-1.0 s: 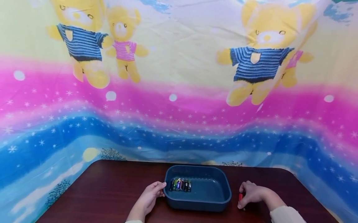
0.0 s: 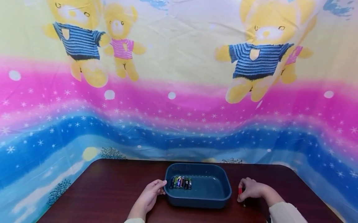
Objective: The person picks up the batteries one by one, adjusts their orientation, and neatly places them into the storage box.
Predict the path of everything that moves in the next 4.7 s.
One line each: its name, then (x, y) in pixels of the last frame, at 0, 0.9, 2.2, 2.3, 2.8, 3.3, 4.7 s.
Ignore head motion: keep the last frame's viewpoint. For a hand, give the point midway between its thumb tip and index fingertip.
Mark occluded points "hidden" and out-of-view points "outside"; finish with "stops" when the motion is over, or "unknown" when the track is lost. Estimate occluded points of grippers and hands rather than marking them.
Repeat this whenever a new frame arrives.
red battery: (240, 193) (234, 171) (227, 160) (226, 159) (221, 156) (215, 154) (198, 171)
right hand: (243, 195) (236, 172) (229, 161) (228, 160) (224, 156) (217, 154) (200, 171)

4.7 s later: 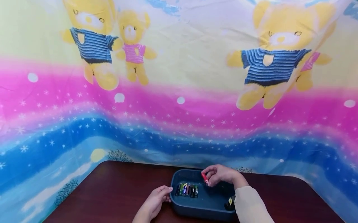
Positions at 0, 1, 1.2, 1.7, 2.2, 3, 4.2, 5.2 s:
red battery: (205, 178) (199, 190) stops
right hand: (207, 179) (201, 190) (201, 190) (201, 189) (202, 183) (206, 174) (227, 176) (253, 200)

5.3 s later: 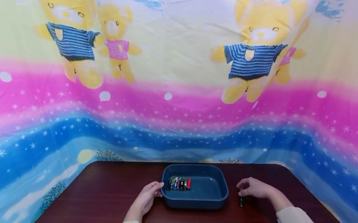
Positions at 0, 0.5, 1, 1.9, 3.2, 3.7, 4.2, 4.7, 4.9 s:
black battery: (242, 201) (242, 199) (242, 199) (242, 190) (232, 167) (225, 161) (213, 157) (203, 155) (201, 156)
right hand: (241, 192) (243, 198) (244, 202) (243, 193) (233, 167) (226, 161) (216, 157) (205, 155) (202, 155)

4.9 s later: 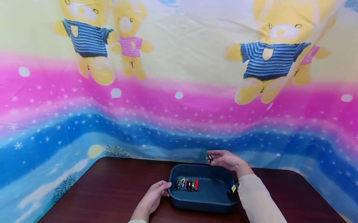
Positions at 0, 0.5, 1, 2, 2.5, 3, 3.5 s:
black battery: (210, 158) (207, 162) (202, 178) (201, 185) stops
right hand: (212, 157) (209, 162) (204, 178) (202, 184) stops

